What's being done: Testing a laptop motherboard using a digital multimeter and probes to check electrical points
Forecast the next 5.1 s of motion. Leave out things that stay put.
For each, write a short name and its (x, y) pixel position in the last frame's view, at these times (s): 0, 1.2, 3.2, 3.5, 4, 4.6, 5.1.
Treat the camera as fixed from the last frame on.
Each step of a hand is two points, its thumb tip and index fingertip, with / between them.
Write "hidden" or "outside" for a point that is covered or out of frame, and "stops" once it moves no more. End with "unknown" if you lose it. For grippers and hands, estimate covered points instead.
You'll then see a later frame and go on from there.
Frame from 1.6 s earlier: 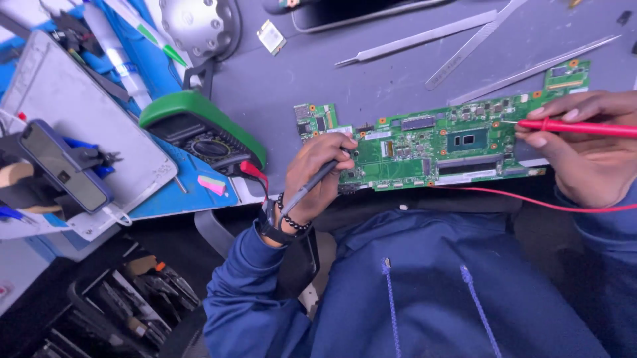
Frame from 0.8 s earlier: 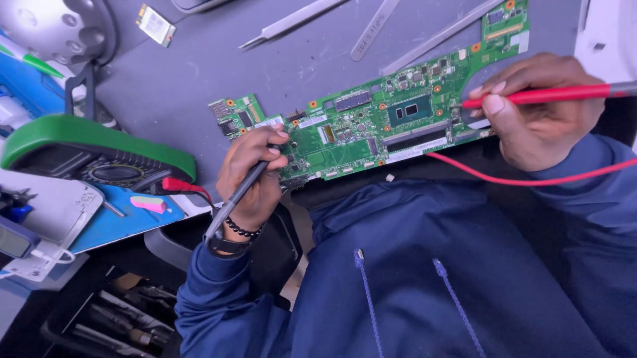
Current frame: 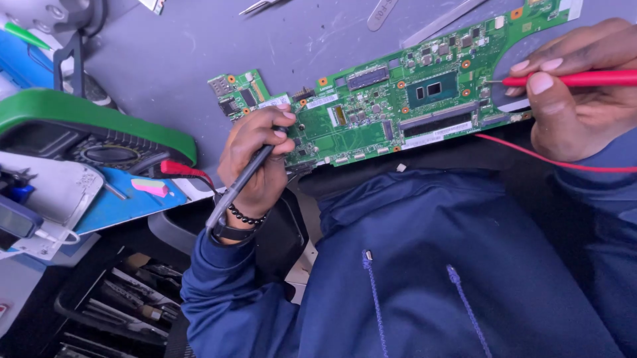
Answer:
red multimeter probe: (592, 79) (578, 115) (530, 91) (527, 93) (567, 120) stops
right hand: (544, 66)/(553, 62) (527, 89)/(530, 94) (544, 91)/(527, 84) (547, 95)/(525, 90) (534, 100)/(538, 95) (534, 97)/(541, 93) (531, 94)/(537, 95)

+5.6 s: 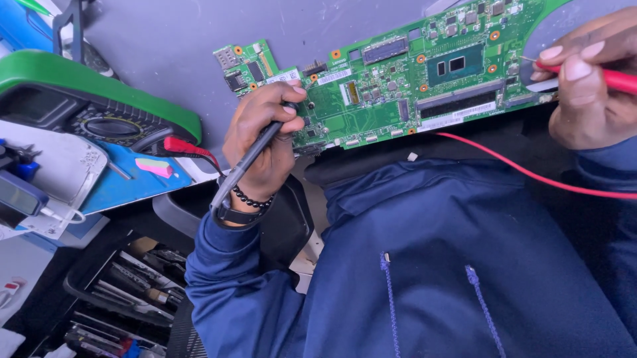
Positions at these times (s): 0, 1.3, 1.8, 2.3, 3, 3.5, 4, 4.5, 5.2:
red multimeter probe: (612, 81) (605, 89) (607, 85) (607, 87) (607, 87) (631, 49) (623, 58) (608, 58) (604, 66)
right hand: (583, 56)/(588, 47) (572, 59)/(570, 63) (572, 55)/(577, 55) (572, 57)/(572, 58) (573, 55)/(578, 51) (561, 41)/(569, 20) (566, 29)/(565, 45) (552, 30)/(572, 26) (547, 31)/(559, 40)

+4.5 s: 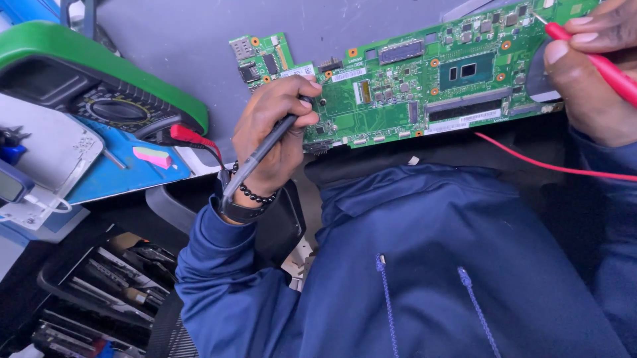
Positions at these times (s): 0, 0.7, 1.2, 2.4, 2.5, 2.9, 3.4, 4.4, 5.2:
red multimeter probe: (607, 72) (602, 79) (596, 81) (593, 76) (595, 76) (595, 76) (597, 73) stops
right hand: (557, 42)/(575, 40) (551, 43)/(561, 52) (550, 50)/(565, 47) (553, 47)/(572, 45) (554, 47)/(572, 47) (554, 47)/(573, 45) (557, 46)/(580, 39) (561, 45)/(581, 36) unknown

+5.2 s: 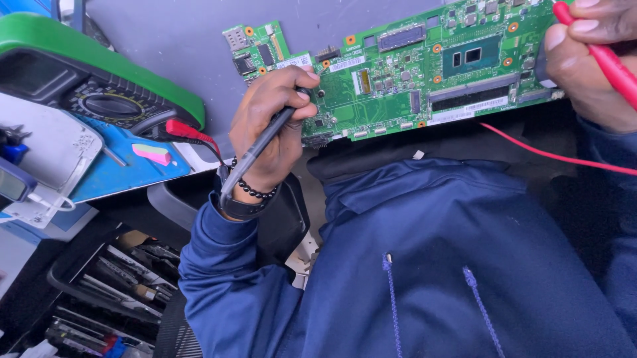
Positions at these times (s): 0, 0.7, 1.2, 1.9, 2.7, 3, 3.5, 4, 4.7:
red multimeter probe: (612, 54) (611, 55) (610, 62) (610, 59) (610, 46) (597, 64) (580, 73) (574, 88) (572, 78)

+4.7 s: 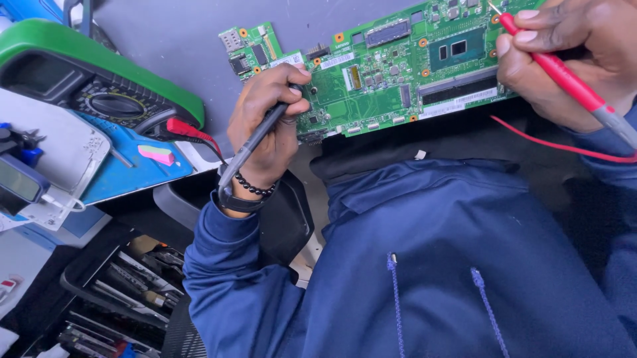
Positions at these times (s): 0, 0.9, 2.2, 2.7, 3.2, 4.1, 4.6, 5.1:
red multimeter probe: (558, 72) (569, 71) (567, 72) (567, 69) (564, 71) (571, 67) stops
right hand: (503, 36)/(538, 40) (515, 36)/(543, 32) (516, 34)/(543, 29) (517, 32)/(545, 30) (513, 36)/(546, 33) (519, 29)/(542, 30) stops

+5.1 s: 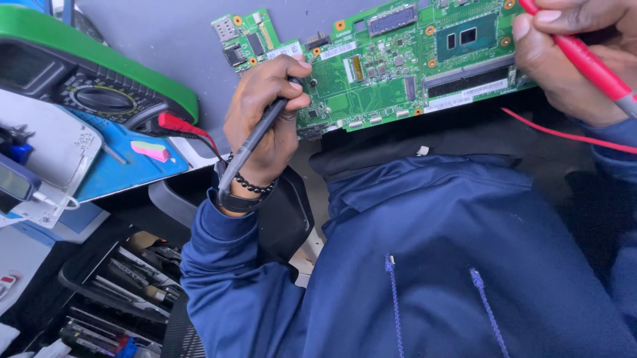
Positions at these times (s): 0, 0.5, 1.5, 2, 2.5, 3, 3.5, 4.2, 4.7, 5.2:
red multimeter probe: (583, 58) (583, 56) (585, 58) (589, 58) (587, 57) (590, 53) (588, 52) (583, 62) (623, 20) (616, 46)
left hand: (303, 94)/(293, 89) (303, 94)/(294, 89) (303, 96)/(293, 90) (303, 96)/(293, 89) (303, 93)/(294, 88) (301, 92)/(293, 88) (300, 92)/(294, 89) (297, 83)/(294, 83) (306, 101)/(294, 97) (307, 110)/(296, 104)
right hand: (527, 18)/(553, 17) (527, 18)/(548, 18) (527, 19)/(543, 15) (533, 19)/(550, 18) (533, 17)/(549, 14) (539, 17)/(555, 17) (535, 19)/(551, 17) (535, 30)/(546, 31) (573, 38)/(592, 11) (566, 49)/(579, 27)

